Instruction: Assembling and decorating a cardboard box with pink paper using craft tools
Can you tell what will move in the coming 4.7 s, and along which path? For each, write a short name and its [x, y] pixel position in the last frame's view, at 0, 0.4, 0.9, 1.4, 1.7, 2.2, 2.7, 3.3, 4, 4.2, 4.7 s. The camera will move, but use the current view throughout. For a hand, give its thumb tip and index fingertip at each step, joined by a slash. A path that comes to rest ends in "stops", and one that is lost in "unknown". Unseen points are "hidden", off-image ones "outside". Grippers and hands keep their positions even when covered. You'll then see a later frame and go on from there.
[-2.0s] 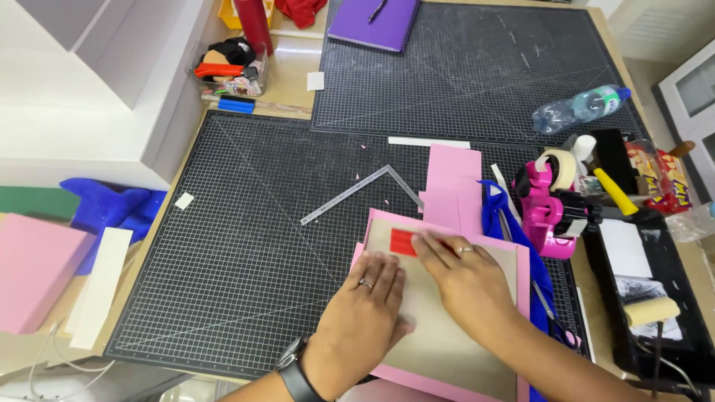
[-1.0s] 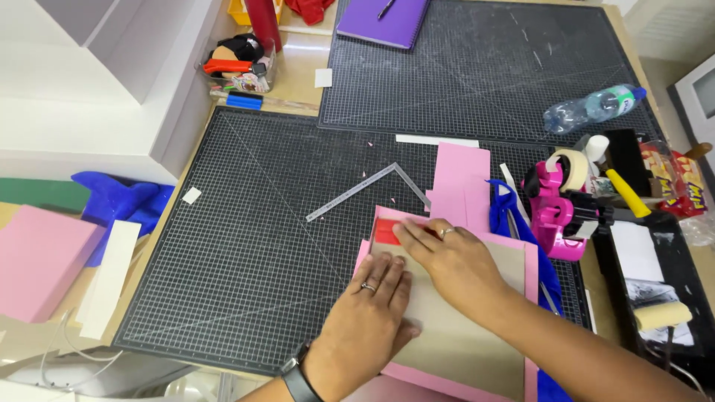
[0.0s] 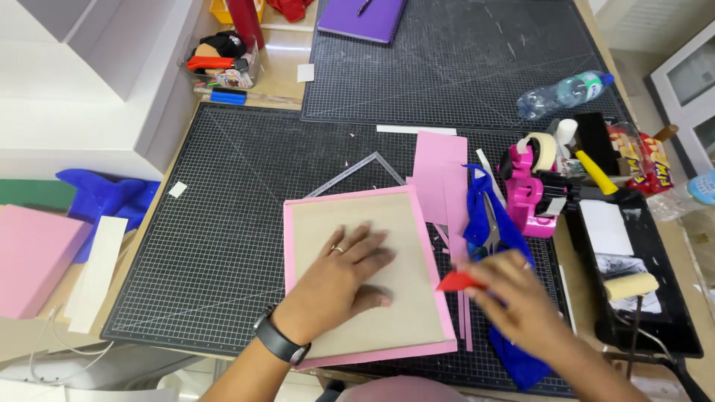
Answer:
pink-edged cardboard box: [363, 276] [365, 277] [363, 274] [363, 273] [366, 274] [366, 276] [365, 272] [387, 264] stops
red plastic squeegee: [460, 281] [420, 192] [449, 297] [452, 320] [419, 198] [417, 191] [465, 217] [481, 278] [444, 167] [436, 168] [459, 225]
left hand: [388, 304]/[394, 255] [388, 306]/[392, 260] [385, 305]/[390, 261] [386, 303]/[390, 261] [388, 306]/[390, 261] [388, 304]/[391, 264] [285, 322]/[271, 244] [426, 246]/[404, 188] [426, 252]/[407, 194] stops
right hand: [472, 294]/[456, 263] [432, 199]/[415, 180] [468, 304]/[448, 280] [475, 320]/[449, 305] [427, 204]/[417, 189] [428, 195]/[415, 177] [457, 217]/[464, 227] [497, 291]/[483, 267] [451, 177]/[444, 166] [440, 176]/[435, 164] [465, 232]/[457, 218]

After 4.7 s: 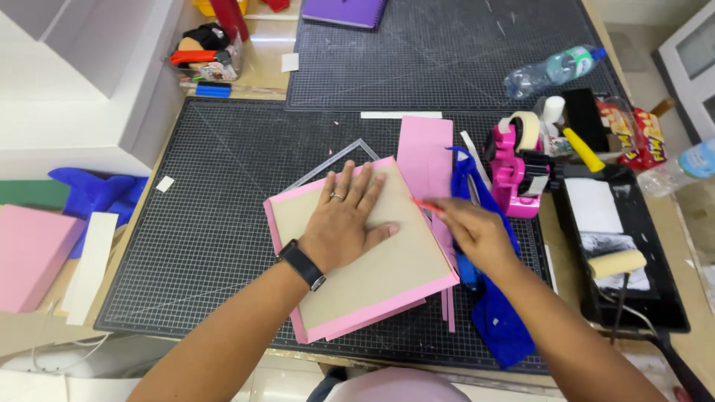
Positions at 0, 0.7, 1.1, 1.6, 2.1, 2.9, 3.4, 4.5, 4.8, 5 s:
red plastic squeegee: [428, 207] [470, 305] [465, 313] stops
long thin brown paintbrush: [618, 313] [618, 313] [618, 313] [663, 281] [638, 234] [634, 236] [676, 220] [529, 229] [558, 258] [539, 231]
left hand: [396, 231]/[381, 177] [436, 259]/[431, 197] [443, 261]/[449, 205] [420, 184]/[411, 130] [412, 178]/[410, 142] [415, 154]/[416, 142] [401, 118]/[414, 137] [396, 118]/[408, 140] stops
right hand: [432, 213]/[424, 199] [479, 310]/[482, 286] [604, 323]/[638, 347] [672, 280]/[670, 282] [637, 221]/[628, 234] [625, 226]/[616, 238] [678, 206]/[643, 215] [496, 216]/[484, 228] [531, 251]/[516, 263] [501, 215]/[493, 224]

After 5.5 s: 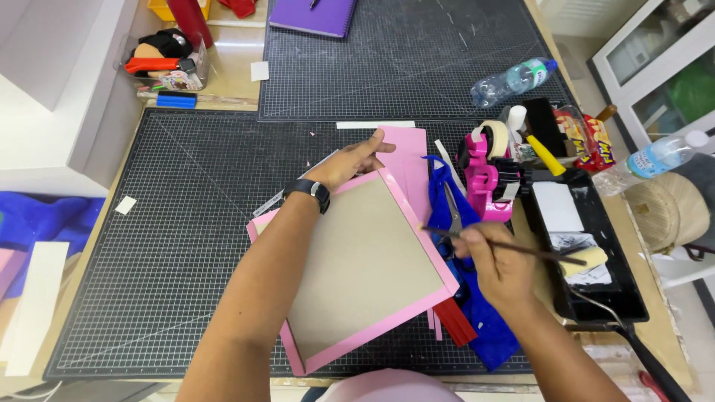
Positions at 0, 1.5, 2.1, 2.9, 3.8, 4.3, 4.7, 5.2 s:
long thin brown paintbrush: [505, 246] [539, 284] [550, 269] [558, 301] [547, 285] [523, 224] [501, 214] [486, 192]
right hand: [466, 229]/[460, 241] [500, 267]/[485, 275] [523, 253]/[504, 270] [526, 290]/[511, 291] [529, 272]/[513, 282] [491, 216]/[480, 241] [461, 204]/[454, 222] [466, 181]/[453, 203]

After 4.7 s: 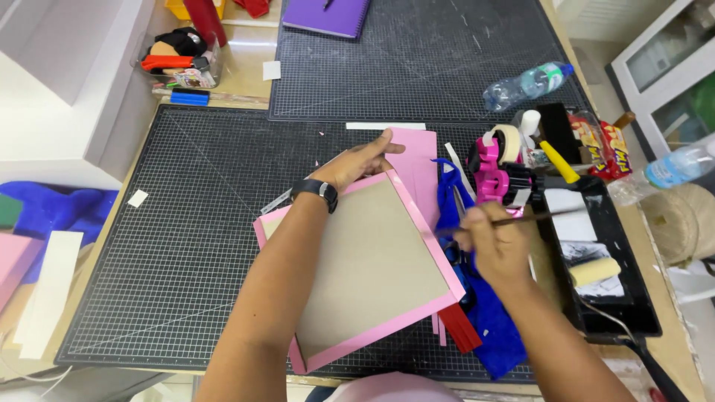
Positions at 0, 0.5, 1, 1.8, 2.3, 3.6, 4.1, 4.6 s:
long thin brown paintbrush: [512, 221] [492, 196] [495, 200] [463, 164] [454, 158] [435, 125] [414, 104] [423, 96]
left hand: [387, 127]/[400, 149] [388, 127]/[401, 149] [389, 127]/[402, 150] [388, 128]/[401, 148] [389, 127]/[402, 148] [387, 126]/[396, 145] [386, 128]/[391, 143] [383, 128]/[375, 140]
right hand: [472, 210]/[464, 228] [478, 187]/[463, 208] [459, 193]/[452, 208] [460, 162]/[449, 183] [443, 156]/[433, 170] [437, 118]/[433, 146] [408, 107]/[413, 132] [418, 99]/[419, 123]

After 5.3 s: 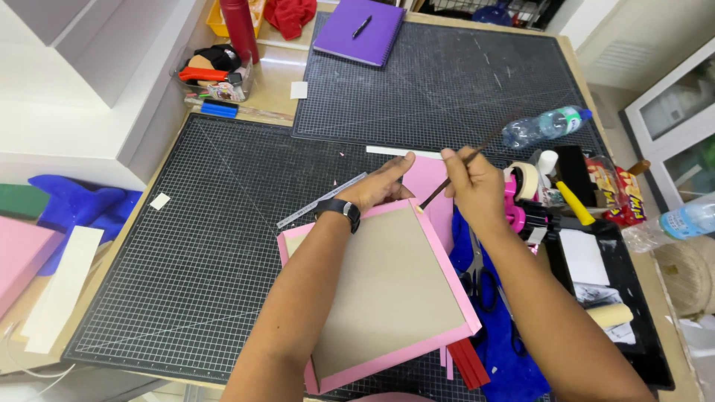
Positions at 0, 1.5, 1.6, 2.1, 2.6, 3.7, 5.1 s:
red plastic squeegee: [467, 364] [467, 364] [467, 364] [467, 364] [457, 356] [414, 206] [515, 373]
long thin brown paintbrush: [469, 160] [658, 397] [650, 389] [617, 373] stops
left hand: [411, 153]/[400, 163] [409, 154]/[403, 143] [416, 161]/[408, 138] [424, 345]/[428, 288] [417, 336]/[421, 285] [421, 332]/[411, 283] outside/[496, 385]
right hand: [448, 152]/[447, 175] [630, 358]/[631, 355] [628, 359]/[635, 357] [597, 364]/[597, 348] [461, 356]/[463, 356] [424, 215]/[415, 198] [531, 400]/[515, 368]

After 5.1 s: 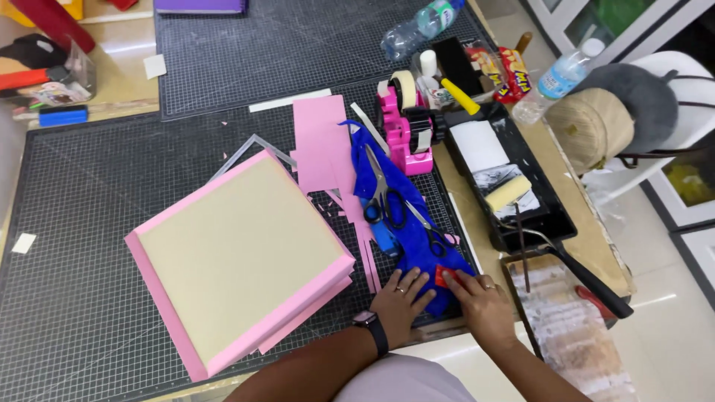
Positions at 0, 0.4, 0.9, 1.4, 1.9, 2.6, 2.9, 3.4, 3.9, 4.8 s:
pink-edged cardboard box: [238, 262] [238, 262] [240, 258] [269, 268] [269, 276] [258, 272] [263, 272] [253, 271] stops
red plastic squeegee: [446, 277] [466, 280] [371, 289] [416, 211] [310, 181] [306, 201] [304, 216] [318, 217] [332, 182] [290, 191]
left hand: [430, 337]/[435, 293] [430, 349]/[441, 294] [170, 256]/[120, 185] [296, 235]/[304, 142] [303, 235]/[307, 185] [295, 241]/[288, 178] [296, 243]/[286, 173] [277, 250]/[267, 183] [274, 248]/[267, 189] [269, 249]/[262, 199]
right hand: [466, 295]/[445, 272] [486, 294]/[464, 276] [382, 266]/[371, 275] [423, 203]/[421, 200] [336, 194]/[315, 182] [344, 227]/[312, 199] [347, 230]/[312, 209] [366, 230]/[323, 209] [355, 200]/[343, 187] [335, 216]/[293, 187]

